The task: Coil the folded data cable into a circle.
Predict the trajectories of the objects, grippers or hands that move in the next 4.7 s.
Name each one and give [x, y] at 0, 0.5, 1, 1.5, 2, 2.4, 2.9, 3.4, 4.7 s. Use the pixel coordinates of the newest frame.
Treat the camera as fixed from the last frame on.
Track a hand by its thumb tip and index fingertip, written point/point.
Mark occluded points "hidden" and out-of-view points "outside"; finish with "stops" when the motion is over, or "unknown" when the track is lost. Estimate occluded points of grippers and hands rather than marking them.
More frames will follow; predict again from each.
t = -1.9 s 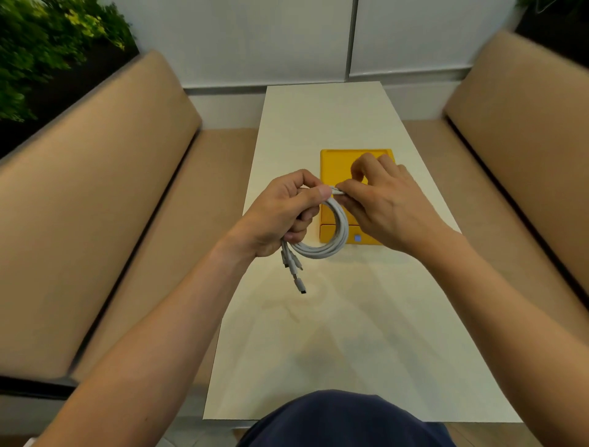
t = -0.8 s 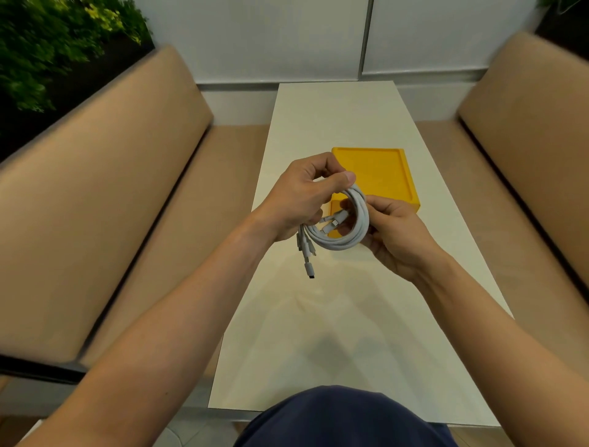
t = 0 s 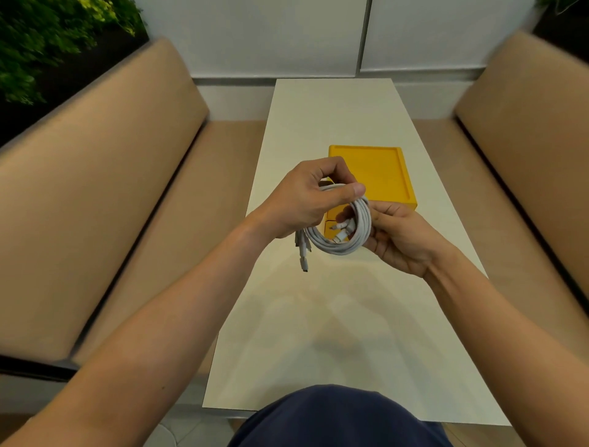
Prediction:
white data cable bundle: [337, 224] [346, 223] [342, 223] [330, 224] [337, 217] [333, 216] [325, 212] [327, 213] [315, 212]
left hand: [354, 189]/[345, 195] [368, 189]/[357, 194] [364, 189]/[350, 196] [353, 189]/[339, 197] [349, 183]/[338, 190] [338, 179]/[331, 190] [331, 170]/[323, 180] [340, 176]/[328, 184] [330, 190]/[332, 186]
right hand: [363, 207]/[343, 209] [367, 212]/[351, 207] [359, 230]/[350, 198] [326, 230]/[343, 198] [341, 208]/[359, 188] [345, 197]/[351, 190] [343, 202]/[345, 188] [348, 215]/[347, 205] [349, 200]/[350, 191]

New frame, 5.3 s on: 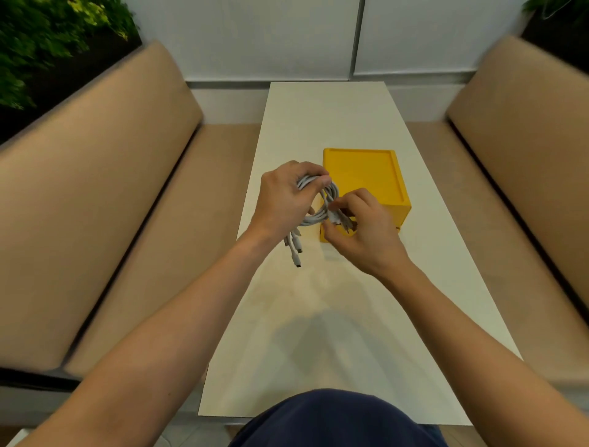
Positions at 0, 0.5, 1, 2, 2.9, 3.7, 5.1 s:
white data cable bundle: [315, 206] [316, 222] [327, 211] [334, 203] [326, 197] [322, 191] [313, 177]
left hand: [324, 177]/[325, 175] [337, 197]/[340, 193] [321, 198]/[324, 209] [309, 197]/[315, 216] [318, 195]/[320, 189] [324, 191]/[317, 189] [312, 173]/[299, 180]
right hand: [324, 221]/[330, 209] [326, 217]/[332, 185] [343, 196]/[335, 188] [355, 186]/[351, 182] [350, 190]/[344, 182] [335, 183]/[331, 179] [332, 161]/[324, 161]

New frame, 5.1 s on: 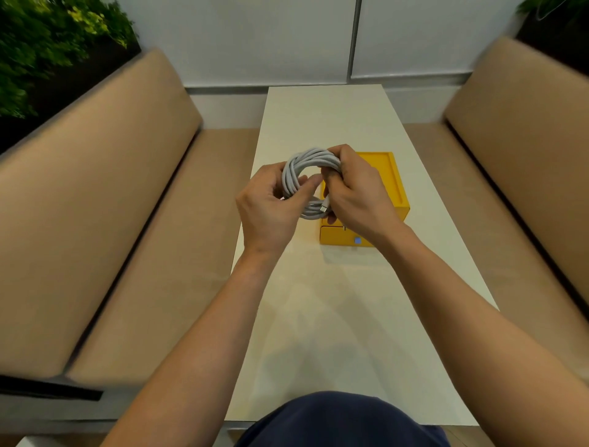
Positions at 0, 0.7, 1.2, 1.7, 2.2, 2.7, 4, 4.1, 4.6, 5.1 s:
white data cable bundle: [311, 181] [308, 176] [312, 181] [309, 195] [316, 207] [320, 208] [318, 212] [322, 216] [318, 219] [329, 229]
left hand: [310, 177]/[297, 183] [294, 174]/[282, 189] [304, 182]/[308, 182] [302, 204]/[304, 194] [329, 221]/[310, 214] [326, 220]/[317, 214] [319, 203]/[329, 209] [320, 199]/[331, 216] [305, 195]/[317, 216] [330, 227]/[333, 224]
right hand: [330, 164]/[322, 164] [326, 160]/[320, 156] [332, 162]/[326, 160] [327, 181]/[324, 179] [332, 192]/[327, 193] [329, 192]/[335, 205] [325, 198]/[336, 218] [326, 201]/[341, 223] [330, 218]/[325, 223] [346, 226]/[341, 227]

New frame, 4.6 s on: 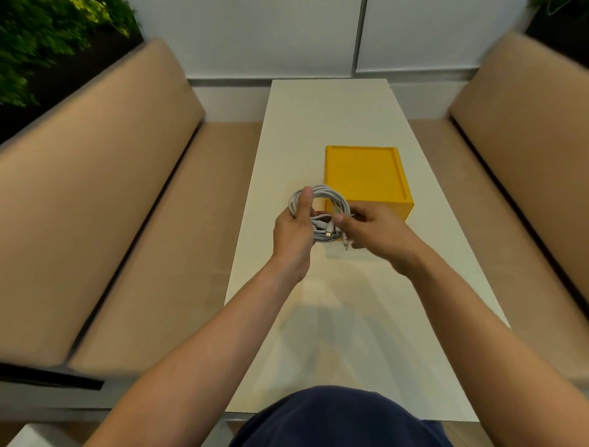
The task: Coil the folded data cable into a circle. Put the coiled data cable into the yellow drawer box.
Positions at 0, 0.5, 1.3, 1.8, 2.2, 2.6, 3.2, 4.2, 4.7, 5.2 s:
white data cable bundle: [321, 213] [332, 223] [352, 242] [399, 245] [394, 266] [379, 280] [371, 313] [371, 319] stops
yellow drawer with blue tab: [339, 234] [339, 234] [339, 234] [339, 234] [339, 234] [339, 234] [339, 234] [339, 234] [363, 231] [367, 239]
left hand: [309, 189]/[321, 210] [333, 221]/[336, 218] [349, 235]/[351, 234] [394, 240]/[389, 231] [385, 257]/[385, 257] [364, 265]/[360, 269] [353, 299]/[349, 298] [338, 215]/[327, 190] [346, 201]/[345, 196] [349, 197]/[349, 190]
right hand: [333, 212]/[329, 217] [349, 221]/[344, 221] [372, 241]/[369, 239] [420, 246]/[417, 251] [417, 263]/[413, 265] [402, 279]/[400, 275] [392, 308]/[388, 302] [393, 242]/[389, 248] [365, 230]/[373, 249] [365, 254]/[377, 271]

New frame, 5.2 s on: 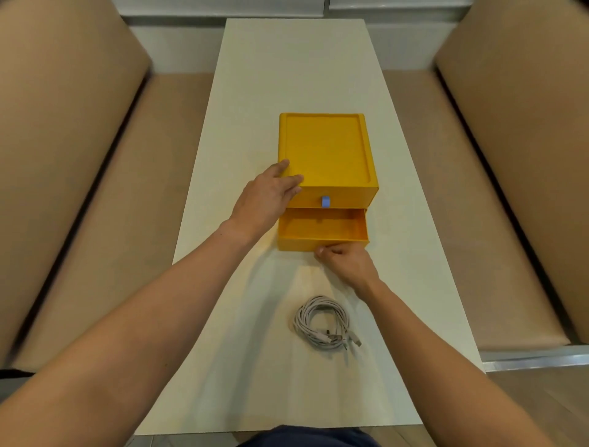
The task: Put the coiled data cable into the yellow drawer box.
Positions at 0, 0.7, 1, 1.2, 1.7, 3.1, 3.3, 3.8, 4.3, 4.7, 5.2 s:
white data cable bundle: [323, 323] [323, 323] [323, 323] [322, 323] [333, 328] [319, 244] [321, 242] [321, 242] [321, 242] [321, 242] hidden
yellow drawer with blue tab: [323, 230] [326, 251] [326, 250] [326, 250] [326, 250] [326, 250] [326, 250] [327, 251] [325, 245] [322, 230] [321, 216]
right hand: [320, 248]/[332, 269] [329, 285]/[340, 308] [331, 305]/[343, 295] [330, 313]/[339, 301] [352, 314]/[346, 311] [335, 230]/[344, 235] [356, 235]/[357, 228] [356, 287]/[365, 272] [355, 270]/[370, 248] [351, 236]/[363, 218] [347, 212]/[361, 201]

